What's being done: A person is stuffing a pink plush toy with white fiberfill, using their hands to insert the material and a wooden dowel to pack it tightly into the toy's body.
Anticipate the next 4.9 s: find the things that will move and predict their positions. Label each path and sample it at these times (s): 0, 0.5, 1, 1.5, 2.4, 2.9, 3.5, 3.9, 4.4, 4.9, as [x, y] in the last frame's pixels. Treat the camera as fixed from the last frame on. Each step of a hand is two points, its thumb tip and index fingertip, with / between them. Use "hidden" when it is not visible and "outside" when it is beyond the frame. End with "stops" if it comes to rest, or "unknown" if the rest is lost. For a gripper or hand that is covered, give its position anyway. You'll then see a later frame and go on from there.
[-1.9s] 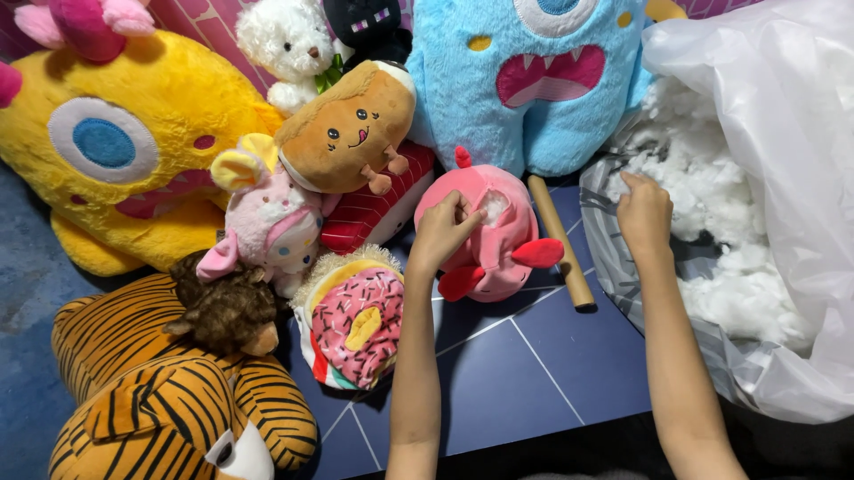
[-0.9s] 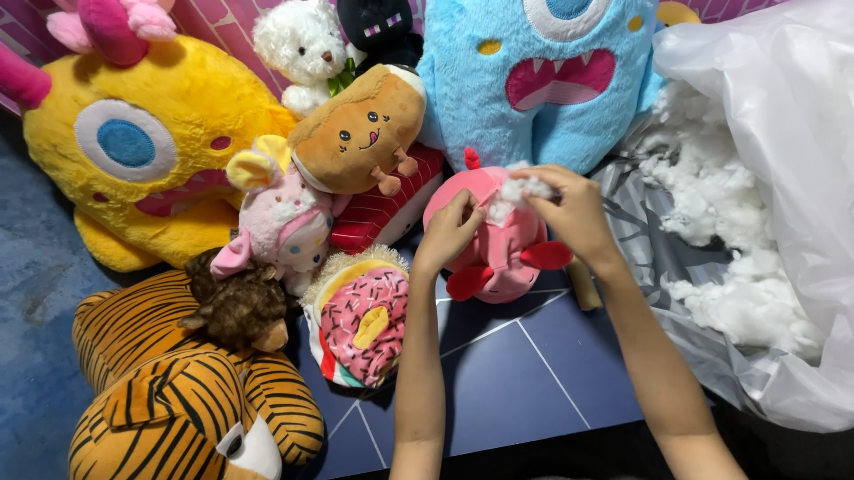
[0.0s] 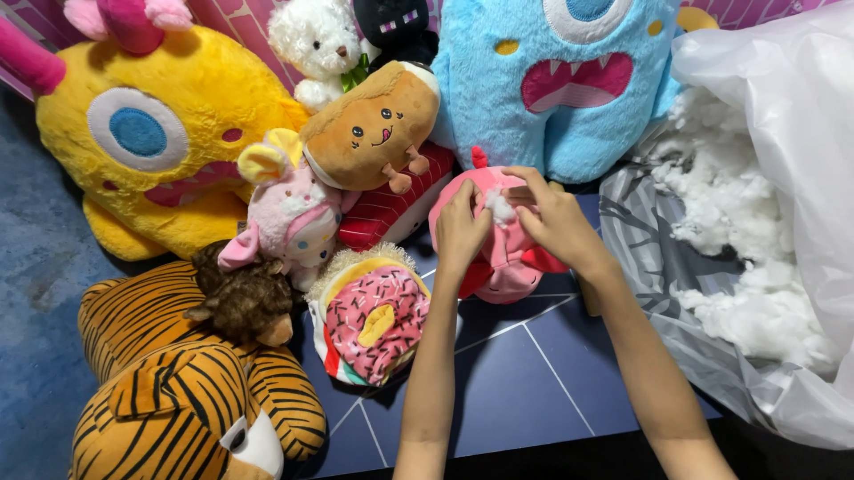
left hand: [486, 213]/[479, 207] [493, 224]/[485, 217] [485, 214]/[476, 210] [483, 227]/[477, 219] [491, 202]/[474, 217] [498, 215]/[477, 221] [485, 232]/[475, 228] [487, 229]/[477, 224] [487, 217]/[475, 213] [498, 213]/[483, 219]
right hand: [516, 212]/[501, 168] [496, 191]/[495, 185] [490, 222]/[492, 182] [492, 191]/[496, 195] [492, 217]/[499, 194] [486, 209]/[498, 198] [493, 206]/[501, 194] [495, 213]/[506, 196] [511, 208]/[511, 187] [660, 225]/[685, 206]

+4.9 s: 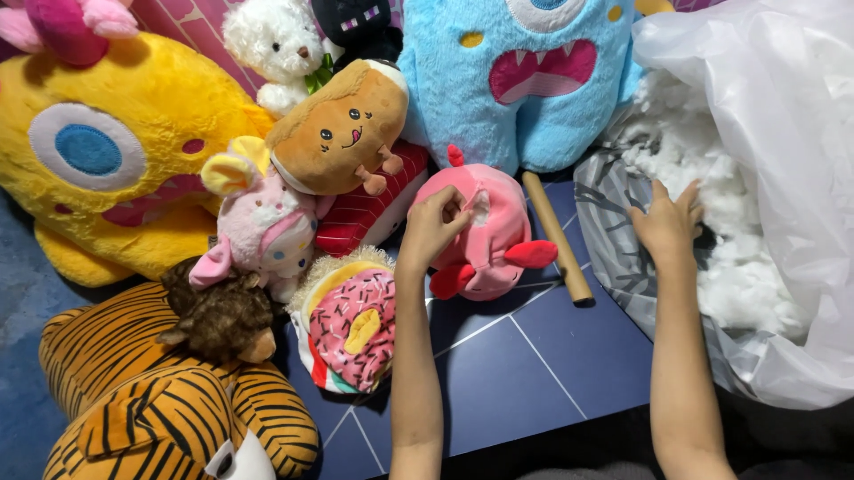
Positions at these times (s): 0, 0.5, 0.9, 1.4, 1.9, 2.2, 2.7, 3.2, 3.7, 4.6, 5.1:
white fiberfill clump: hidden hidden [618, 195] [627, 198] [626, 188] [626, 192] [602, 190] [613, 167] [610, 154] [491, 183] [477, 201]
right hand: [631, 208]/[653, 187] [636, 204]/[634, 204] [614, 198]/[608, 192] [632, 199]/[664, 177] [629, 213]/[634, 199] [653, 211]/[636, 186] [569, 214]/[602, 188] [639, 173]/[627, 148] [640, 168]/[623, 117] [503, 182]/[485, 151] [480, 213]/[463, 186]

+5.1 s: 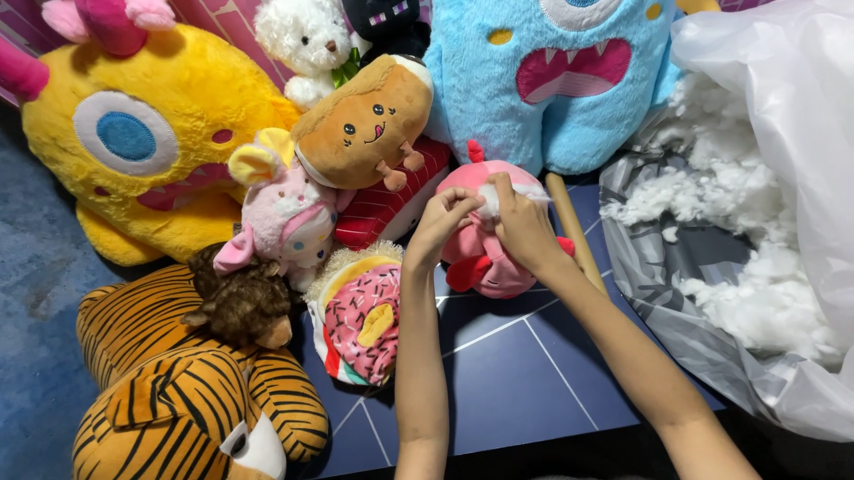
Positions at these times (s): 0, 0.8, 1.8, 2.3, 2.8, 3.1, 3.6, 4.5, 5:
pink plush toy with red limbs: [491, 231] [491, 231] [489, 231] [489, 232] [484, 231] [474, 230] [479, 230] [473, 228] [486, 232]
brown cardboard tube dowel: [575, 239] [575, 239] [601, 186] [659, 189] [557, 192] [500, 202] [541, 196] [498, 187] [539, 198]
white fiberfill clump: [502, 199] [500, 207] [500, 207] [500, 207] [475, 211] [470, 217] [469, 208] hidden hidden
left hand: [486, 199]/[483, 195] [472, 216]/[464, 203] [468, 218]/[462, 206] [464, 218]/[460, 206] [464, 220]/[460, 201] [464, 214]/[457, 199] [458, 209]/[454, 196] [448, 213]/[440, 182] [473, 220]/[464, 184]
right hand: [505, 211]/[488, 183] [589, 180]/[584, 167] [633, 180]/[641, 169] [796, 150]/[775, 180] [632, 158]/[620, 187] [529, 173]/[531, 217] [636, 163]/[625, 193] [558, 170]/[549, 192] [590, 176]/[587, 207]

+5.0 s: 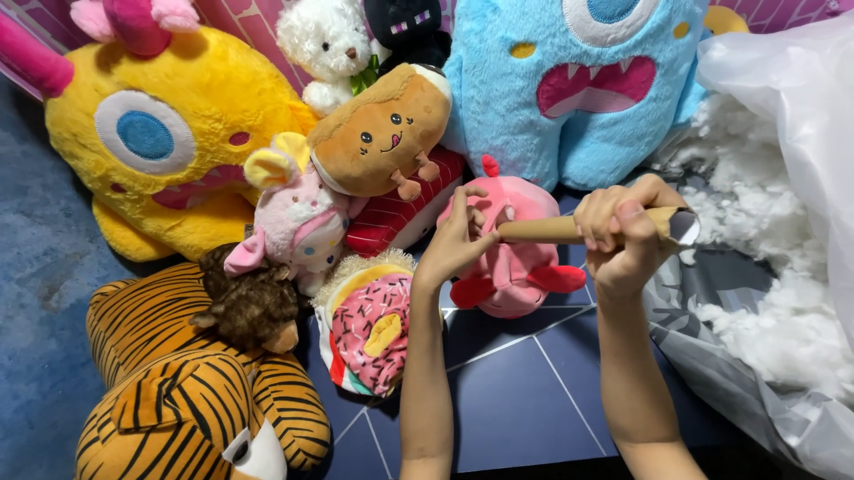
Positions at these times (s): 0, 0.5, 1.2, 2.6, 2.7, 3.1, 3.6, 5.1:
brown cardboard tube dowel: [587, 229] [534, 243] [558, 228] [605, 242] [594, 239] [595, 219] [648, 206] [584, 264]
left hand: [493, 234]/[485, 197] [504, 260]/[497, 230] [502, 234]/[505, 233] [515, 224]/[516, 224] [514, 223]/[516, 224] [517, 231]/[519, 230] [505, 234]/[491, 236] [510, 228]/[500, 233]
right hand: [624, 199]/[618, 230] [512, 217]/[518, 241] [558, 201]/[559, 232] [629, 223]/[624, 257] [604, 216]/[604, 250] [606, 178]/[602, 214] [694, 165]/[681, 193] [548, 228]/[558, 209]

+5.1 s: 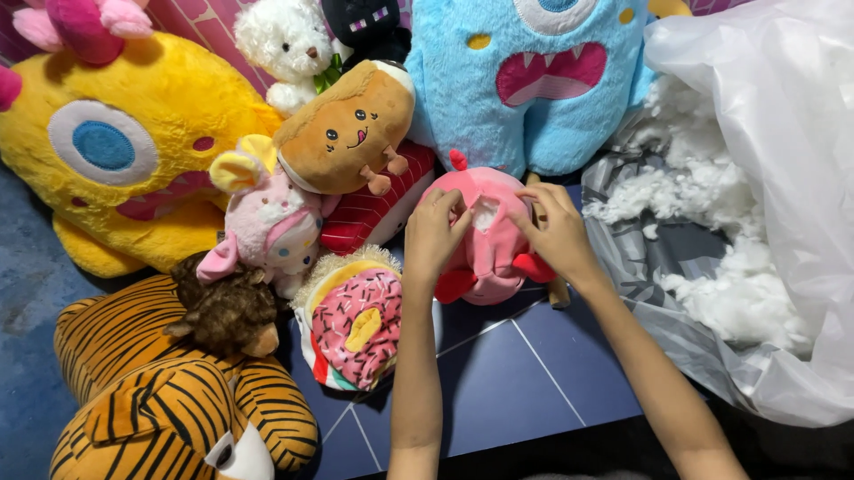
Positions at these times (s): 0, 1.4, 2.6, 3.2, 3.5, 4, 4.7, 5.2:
pink plush toy with red limbs: [482, 236] [477, 236] [477, 235] [475, 235] [475, 234] [474, 233] [464, 233] [462, 231]
white fiberfill clump: [632, 196] [631, 202] [622, 190] [603, 170] [500, 195] [457, 205] [442, 213] [438, 211]
left hand: [471, 213]/[461, 219] [471, 227]/[461, 231] [471, 226]/[460, 230] [463, 217]/[457, 219] [458, 212]/[450, 216] [460, 202]/[444, 192] [429, 212]/[426, 182] [427, 215]/[424, 181]
right hand: [508, 211]/[516, 192] [637, 234]/[632, 217] [593, 202]/[619, 183] [604, 173]/[601, 148] [516, 192]/[509, 169] [476, 217]/[463, 215] [461, 221]/[458, 217] [449, 222]/[445, 194]

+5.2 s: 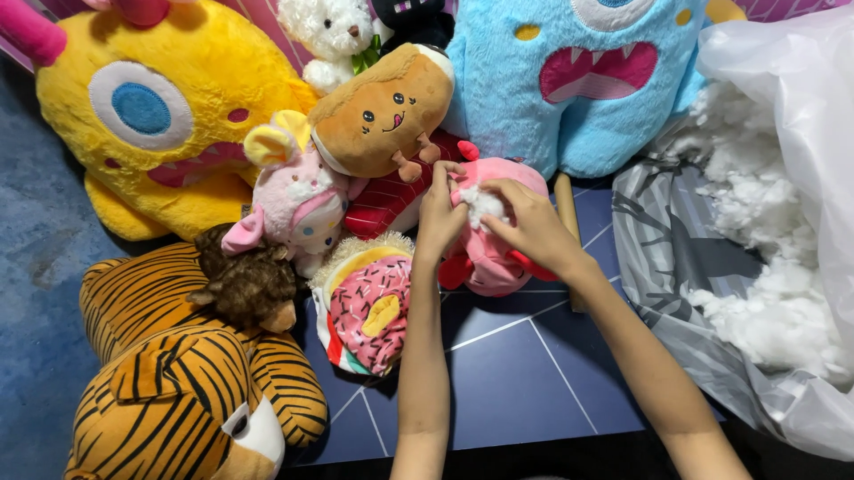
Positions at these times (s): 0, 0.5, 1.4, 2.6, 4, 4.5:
brown cardboard tube dowel: [571, 239] [571, 239] [571, 239] [571, 239] [591, 248] [629, 233]
left hand: [460, 208]/[461, 174] [474, 209]/[466, 167] [473, 204]/[467, 175] [477, 203]/[470, 181] [484, 207]/[472, 202] [481, 204]/[470, 204]
right hand: [483, 217]/[482, 189] [485, 208]/[488, 206] [489, 196]/[484, 179] [487, 192]/[498, 179] [598, 279]/[603, 250] [656, 192]/[653, 194]

